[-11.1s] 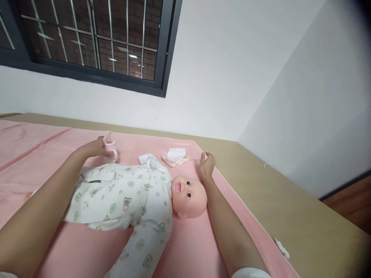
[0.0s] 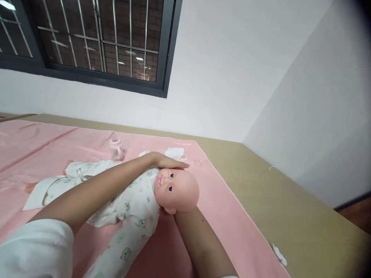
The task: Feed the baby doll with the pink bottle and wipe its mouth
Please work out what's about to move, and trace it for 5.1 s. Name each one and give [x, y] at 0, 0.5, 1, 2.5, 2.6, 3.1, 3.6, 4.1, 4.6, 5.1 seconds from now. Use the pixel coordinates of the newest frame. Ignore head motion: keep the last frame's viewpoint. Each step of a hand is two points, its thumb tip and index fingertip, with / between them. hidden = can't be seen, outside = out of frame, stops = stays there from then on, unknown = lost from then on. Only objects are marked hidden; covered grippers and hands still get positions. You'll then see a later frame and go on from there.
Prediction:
baby doll in white pajamas: [130, 199] [129, 200] [130, 201] [124, 194] stops
white tissue: [174, 153] [174, 153] [174, 153] [158, 159] [154, 162] [153, 161] [157, 161] [152, 180] [156, 191] [155, 190]
left hand: [190, 167]/[185, 179] [194, 167]/[187, 180] [193, 170]/[189, 177] [165, 153]/[166, 131] [162, 153]/[166, 136] [151, 158]/[157, 142] [159, 158]/[158, 158] [160, 175]/[147, 170] [162, 187]/[156, 180] [161, 184]/[155, 180]

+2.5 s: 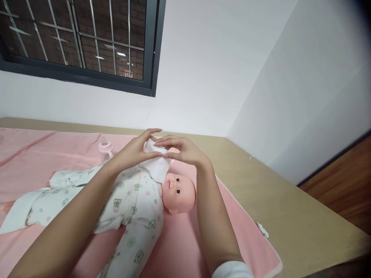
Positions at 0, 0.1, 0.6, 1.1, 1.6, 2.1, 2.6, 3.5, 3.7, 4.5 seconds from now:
white tissue: [157, 161] [153, 163] [153, 163] [158, 163] [152, 181] [157, 192] [156, 191] [159, 182] stops
left hand: [164, 153]/[162, 131] [161, 154]/[163, 137] [150, 160]/[154, 143] [160, 160]/[158, 160] [161, 176]/[147, 172] [163, 187]/[156, 181] [161, 184]/[155, 181] [162, 173]/[169, 173] [163, 172]/[169, 172] [163, 174]/[169, 177]
right hand: [161, 156]/[154, 147] [159, 159]/[150, 148] [163, 156]/[157, 129] [165, 150]/[160, 126] [171, 159]/[163, 151] [168, 166]/[164, 162] [170, 164]/[167, 161] stops

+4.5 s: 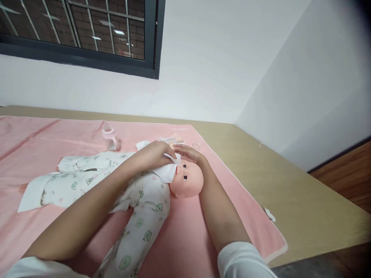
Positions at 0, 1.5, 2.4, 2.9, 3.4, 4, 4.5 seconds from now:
white tissue: [167, 170] [162, 177] [166, 169] [167, 178] [168, 175] [165, 168] [162, 181]
left hand: [169, 160]/[176, 163] [167, 168]/[163, 168] [172, 158]/[176, 159] [173, 169]/[173, 173] [174, 163]/[179, 165] [171, 158]/[175, 157] [167, 172]/[162, 171]

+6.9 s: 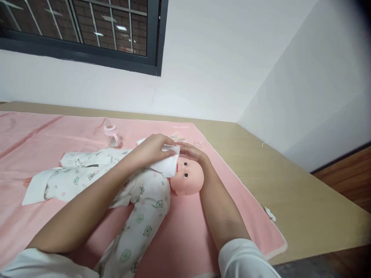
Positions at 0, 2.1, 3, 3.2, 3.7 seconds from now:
white tissue: [166, 162] [182, 140] [176, 137] stops
left hand: [174, 151]/[176, 152] [106, 130]/[106, 124] [112, 138]/[112, 133] [113, 139]/[112, 130] [115, 141]/[111, 129]
right hand: [176, 147]/[173, 143] [187, 134]/[182, 132] [190, 135]/[187, 130] [201, 133]/[196, 130] [195, 148]/[203, 138]

